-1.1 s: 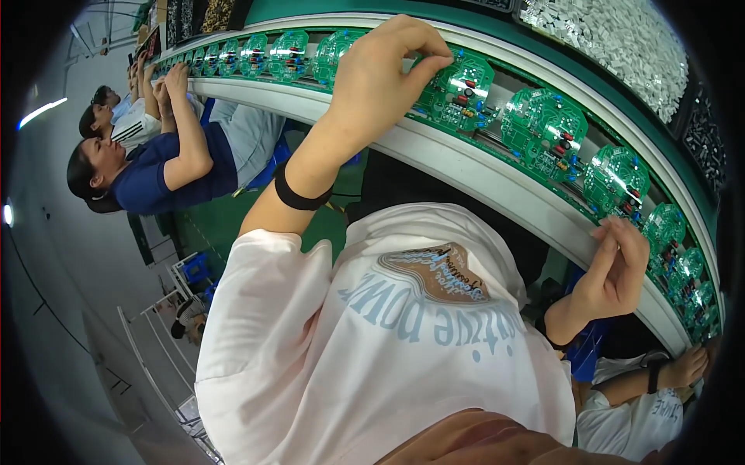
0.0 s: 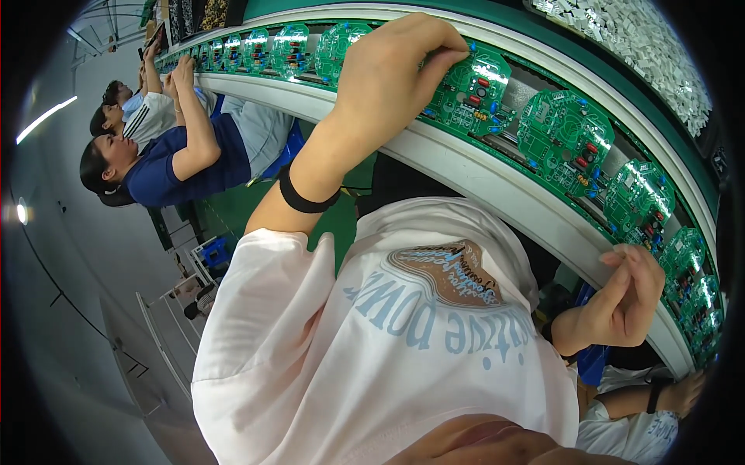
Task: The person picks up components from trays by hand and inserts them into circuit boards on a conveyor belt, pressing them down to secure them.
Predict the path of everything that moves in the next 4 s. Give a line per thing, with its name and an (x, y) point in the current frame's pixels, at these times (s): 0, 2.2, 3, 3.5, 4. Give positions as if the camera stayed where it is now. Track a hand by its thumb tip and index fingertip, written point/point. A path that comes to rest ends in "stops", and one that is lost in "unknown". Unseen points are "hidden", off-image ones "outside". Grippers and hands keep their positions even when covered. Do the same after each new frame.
small black capacitor: hidden (622, 212) (606, 205) (608, 207) (590, 194)
small black capacitor: hidden hidden (477, 130) (470, 126) (461, 127)

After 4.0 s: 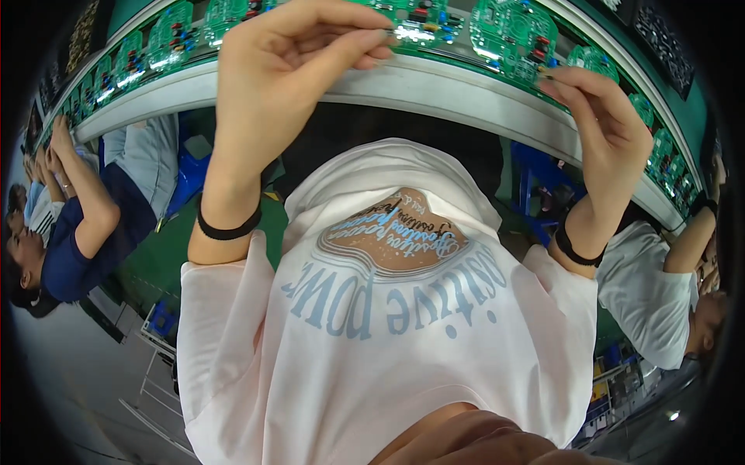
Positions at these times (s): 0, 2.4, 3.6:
left hand: (355, 36)/(374, 21) (379, 57)/(391, 46) unknown

